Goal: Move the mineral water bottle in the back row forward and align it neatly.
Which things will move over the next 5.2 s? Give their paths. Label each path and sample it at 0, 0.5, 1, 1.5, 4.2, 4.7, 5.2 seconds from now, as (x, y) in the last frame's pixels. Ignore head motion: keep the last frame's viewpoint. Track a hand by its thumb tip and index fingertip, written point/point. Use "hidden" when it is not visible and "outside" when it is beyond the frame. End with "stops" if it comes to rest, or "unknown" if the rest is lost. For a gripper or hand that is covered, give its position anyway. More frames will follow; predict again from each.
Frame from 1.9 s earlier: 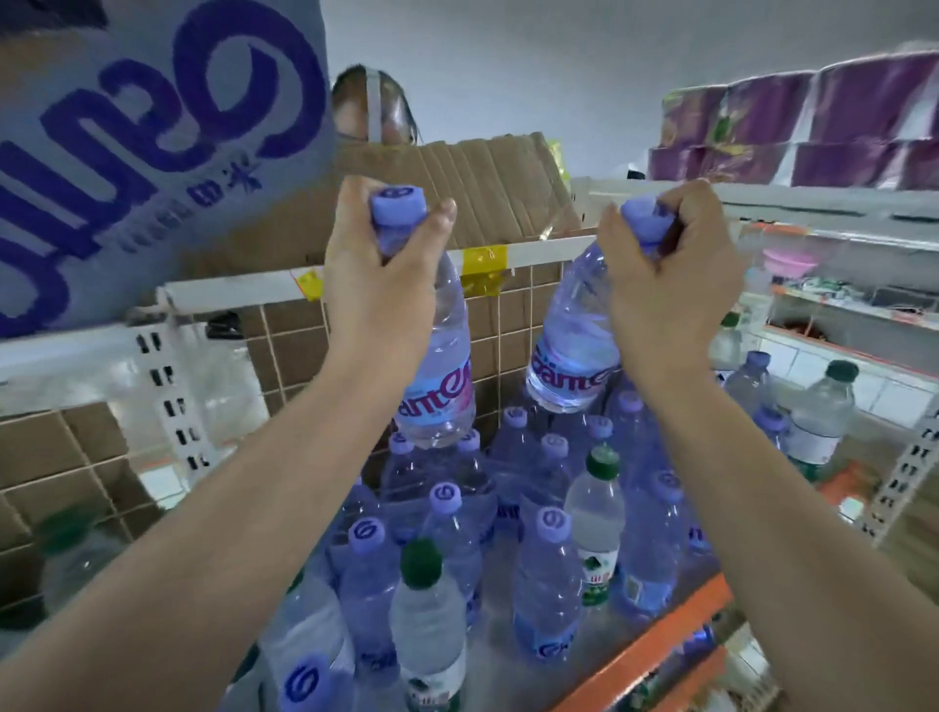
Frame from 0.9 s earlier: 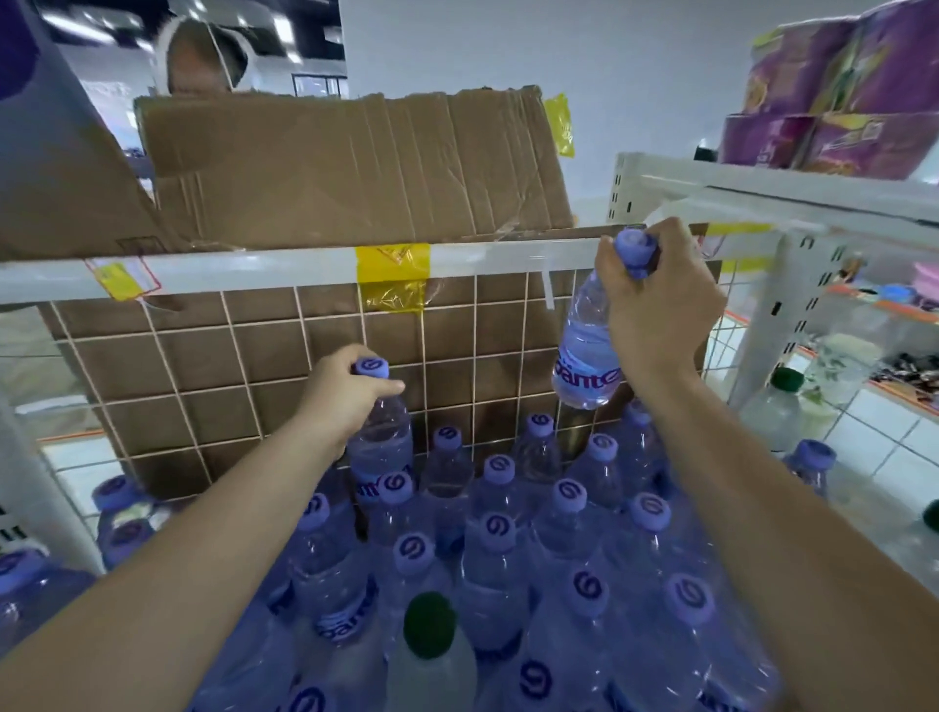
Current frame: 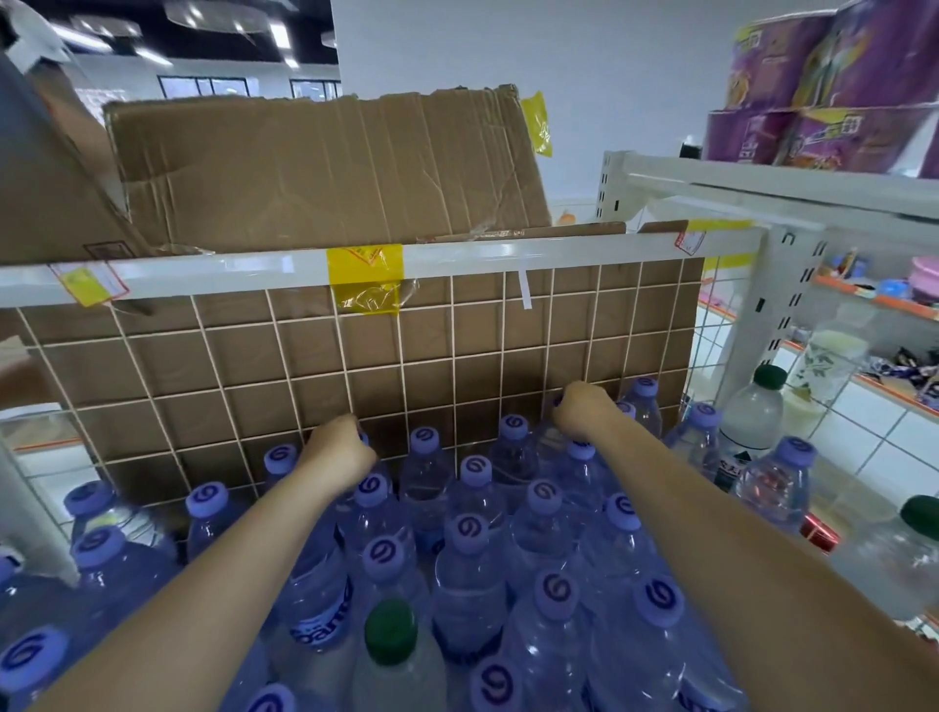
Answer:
green-capped Nongfu water bottle: (396, 668) (396, 668) (396, 668) (391, 696) hidden outside outside
green-capped Nongfu water bottle: (750, 421) (750, 421) (750, 421) (760, 422) hidden outside outside
left hand: (368, 453)/(361, 444) (394, 418)/(389, 419) (423, 533)/(430, 527) (423, 599)/(393, 599) unknown
right hand: (558, 407)/(565, 410) (589, 386)/(597, 387) (734, 366)/(754, 351) (749, 405)/(775, 395) unknown

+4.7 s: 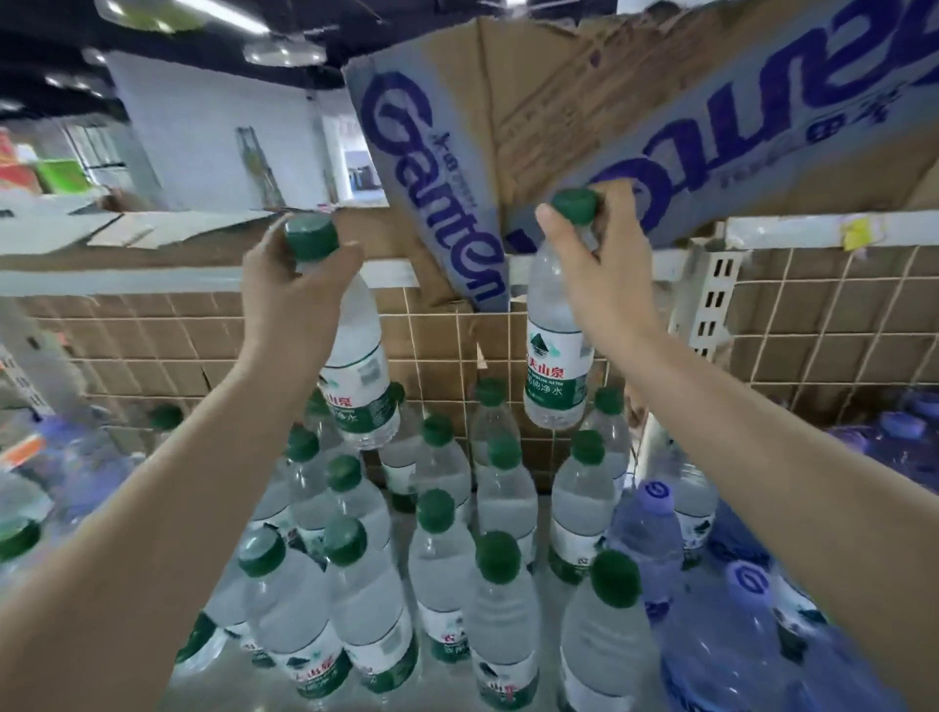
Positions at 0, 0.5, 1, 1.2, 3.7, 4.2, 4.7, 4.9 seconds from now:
green-capped Nongfu water bottle: (345, 338) (380, 437) (399, 479) (399, 481) (396, 476) (396, 476) hidden hidden
green-capped Nongfu water bottle: (560, 316) (528, 415) (536, 455) (539, 458) (433, 468) (433, 468) hidden hidden
blue-capped Ganten water bottle: (81, 470) (81, 470) (81, 470) (81, 470) (47, 385) (155, 385) (364, 384) (515, 384)
blue-capped Ganten water bottle: (719, 646) (719, 646) (719, 646) (719, 646) (719, 646) (719, 646) (726, 662) (730, 670)
left hand: (365, 246)/(347, 247) (393, 393)/(372, 390) (387, 439)/(398, 427) (381, 432)/(406, 411) (54, 305)/(25, 321) unknown
right hand: (544, 207)/(571, 208) (499, 376)/(520, 355) (520, 428)/(515, 419) (513, 416)/(517, 410) (393, 380)/(397, 400) unknown

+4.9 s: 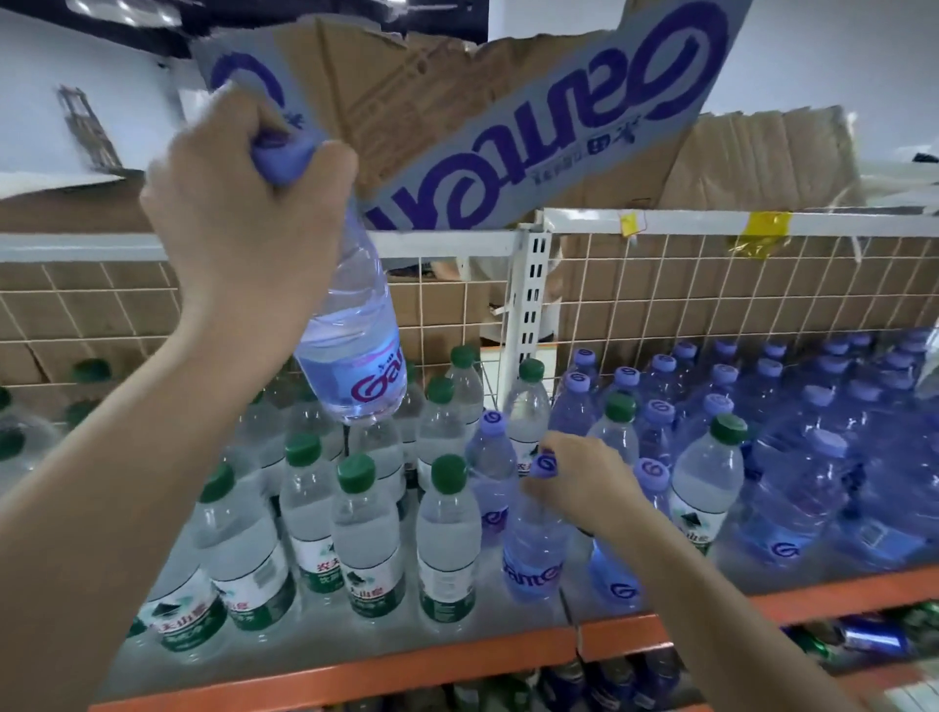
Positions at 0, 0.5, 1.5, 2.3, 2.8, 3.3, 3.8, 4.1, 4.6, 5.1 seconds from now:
blue-capped Ganten water bottle: (337, 294) (559, 235) (726, 321) (735, 313) (746, 297) (657, 312) (597, 381) (591, 446) (594, 464) hidden
blue-capped Ganten water bottle: (536, 529) (708, 331) (783, 419) (774, 440) (774, 440) hidden hidden hidden hidden hidden
green-capped Nongfu water bottle: (612, 443) (612, 443) (612, 443) (612, 443) (612, 443) (564, 477) (595, 410) (636, 342) (678, 314) (695, 355)
left hand: (319, 146)/(297, 167) (560, 101)/(533, 123) (727, 254)/(708, 260) (736, 252)/(716, 257) (740, 229)/(728, 238) (660, 241)/(638, 245) (599, 308)/(583, 316) (599, 385)/(580, 389) (616, 424)/(601, 407) (847, 400)/(788, 327)
right hand: (529, 476)/(548, 470) (779, 235)/(808, 270) (743, 380)/(772, 378) (728, 396)/(739, 380) (701, 379)/(708, 377) (622, 426)/(605, 405) (658, 341)/(669, 339) (719, 243)/(712, 256) (803, 209)/(802, 229) (921, 196)/(881, 229)

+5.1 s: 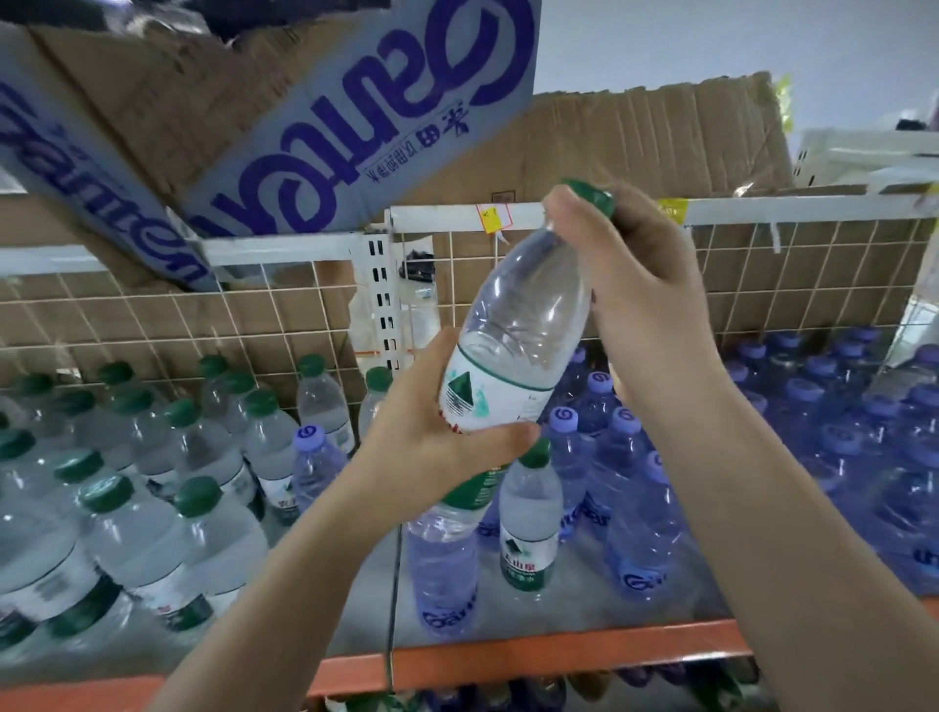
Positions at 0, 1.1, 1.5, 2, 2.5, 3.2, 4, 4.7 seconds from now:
green-capped Nongfu water bottle: (506, 367) (270, 533) (263, 591) (49, 624) (76, 592) (65, 573) (81, 575) (147, 550)
green-capped Nongfu water bottle: (530, 517) (533, 522) (366, 533) (303, 538) (312, 529) (303, 531) (301, 534) (316, 533)
left hand: (538, 433)/(512, 343) (335, 551)/(275, 519) (273, 661)/(269, 591) (105, 643)/(53, 586) (129, 612)/(70, 577) (115, 599)/(74, 566) (137, 604)/(61, 589) (258, 477)/(281, 437)
right hand: (553, 189)/(549, 230) (490, 507)/(534, 455) (297, 543)/(363, 478) (263, 545)/(303, 498) (268, 539)/(309, 496) (272, 517)/(310, 467) (267, 517)/(313, 462) (344, 455)/(330, 477)

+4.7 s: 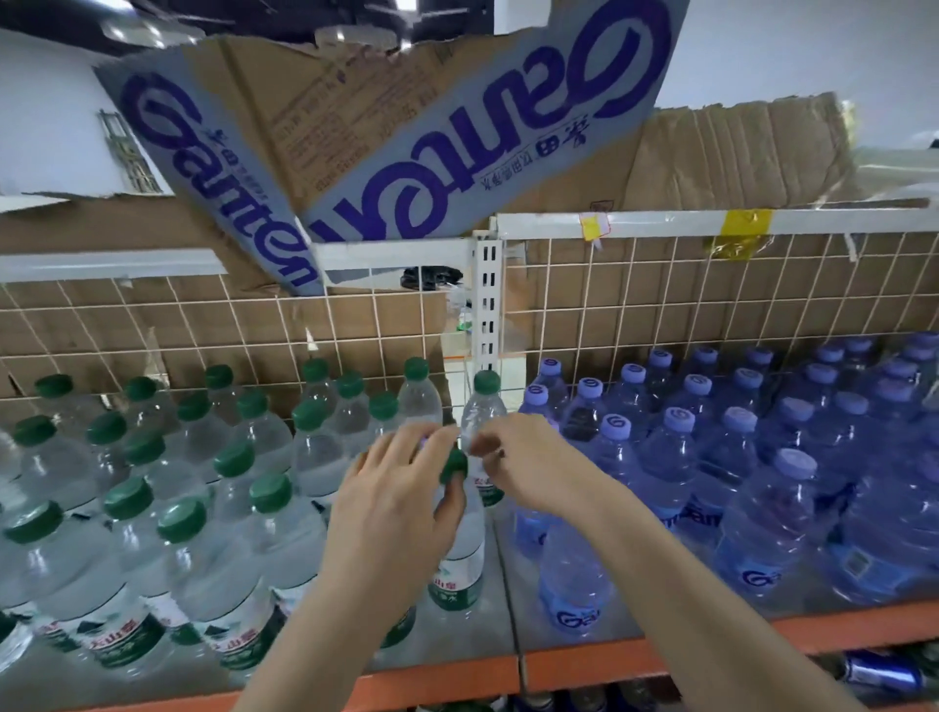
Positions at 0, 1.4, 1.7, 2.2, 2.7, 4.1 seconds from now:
blue-capped water bottle with colorful label: hidden (675, 359) (701, 471) (694, 531) (704, 530) (707, 534)
blue-capped Ganten water bottle: (575, 573) (575, 573) (590, 560) (642, 540) (661, 532) (666, 506)
green-capped Nongfu water bottle: (484, 426) (484, 426) (484, 426) (484, 426) (484, 426) (448, 445)
left hand: (454, 473)/(456, 435) (556, 472)/(532, 447) (617, 499)/(590, 501) (663, 478)/(628, 484) (685, 480)/(641, 469) (459, 397)/(455, 395)
right hand: (494, 454)/(487, 476) (730, 246)/(746, 272) (707, 395)/(742, 402) (704, 483)/(719, 474) (689, 435)/(707, 432) (607, 389)/(606, 387)

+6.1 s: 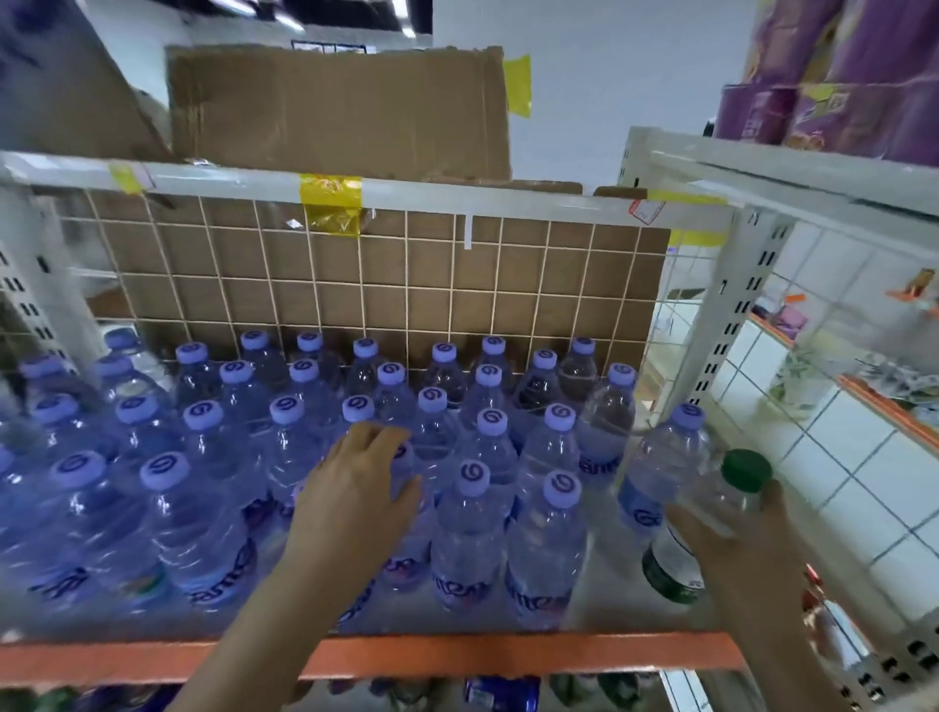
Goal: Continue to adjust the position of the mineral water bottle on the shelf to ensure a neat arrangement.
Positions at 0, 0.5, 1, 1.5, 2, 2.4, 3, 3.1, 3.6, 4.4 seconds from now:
blue-capped Ganten water bottle: hidden hidden hidden hidden hidden (74, 390) (74, 390) (74, 390) (74, 390) (103, 388)

